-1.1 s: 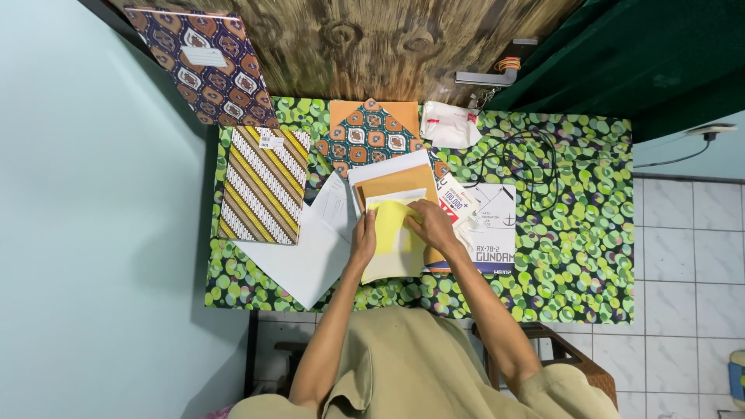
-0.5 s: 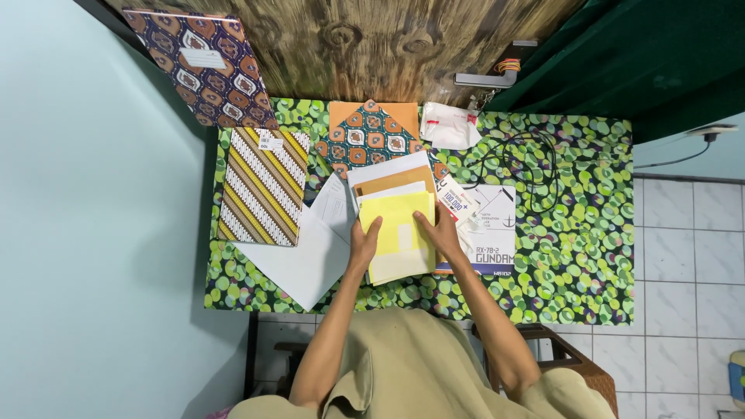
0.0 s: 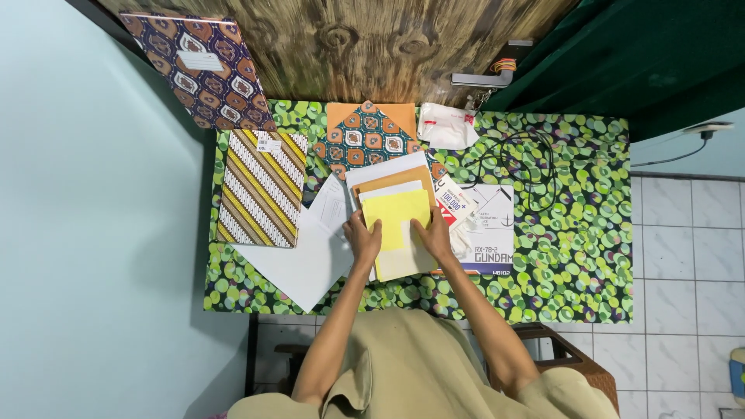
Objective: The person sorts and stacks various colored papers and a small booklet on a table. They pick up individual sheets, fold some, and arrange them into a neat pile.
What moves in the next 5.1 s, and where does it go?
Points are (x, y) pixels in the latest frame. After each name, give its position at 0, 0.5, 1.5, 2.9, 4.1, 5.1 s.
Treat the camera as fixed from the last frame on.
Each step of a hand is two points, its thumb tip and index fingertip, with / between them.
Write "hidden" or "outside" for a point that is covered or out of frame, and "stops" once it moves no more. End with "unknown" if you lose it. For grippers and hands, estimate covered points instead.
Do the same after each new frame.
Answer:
stack of yellow, brown and white papers: (395, 218) (393, 222) (444, 209) (422, 227) (426, 221) (427, 222)
left hand: (379, 223)/(360, 213) (383, 215)/(358, 211) (401, 230)/(412, 210) (392, 237)/(400, 222) (382, 243)/(397, 220) (388, 250)/(400, 223)
right hand: (410, 222)/(423, 211) (408, 223)/(430, 219) (437, 217)/(434, 217) (438, 235)/(433, 221) (444, 238)/(436, 218) (443, 229)/(435, 212)

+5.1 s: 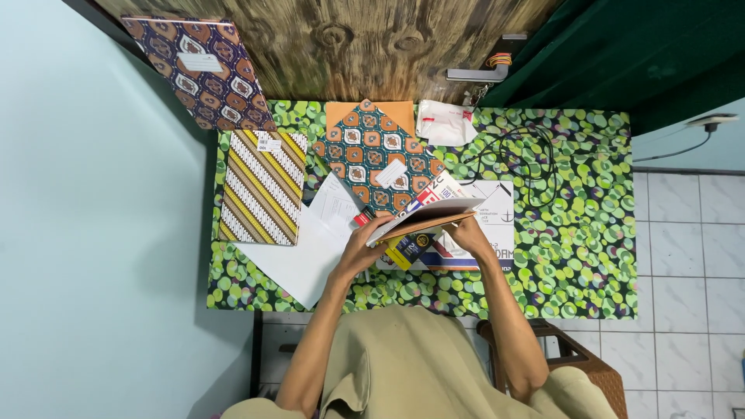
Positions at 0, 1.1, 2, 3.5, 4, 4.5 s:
stack of yellow, brown and white papers: (425, 218) (423, 231) (425, 219) (461, 242) (555, 236) (559, 229)
left hand: (386, 245)/(397, 218) (392, 247)/(406, 228) (387, 233)/(400, 225) (442, 237)/(437, 226) (543, 240)/(523, 226) (549, 219)/(521, 220)
right hand: (442, 225)/(434, 208) (436, 237)/(432, 226) (441, 224)/(435, 210) (494, 237)/(496, 229) (572, 235)/(581, 226) (556, 240)/(584, 220)

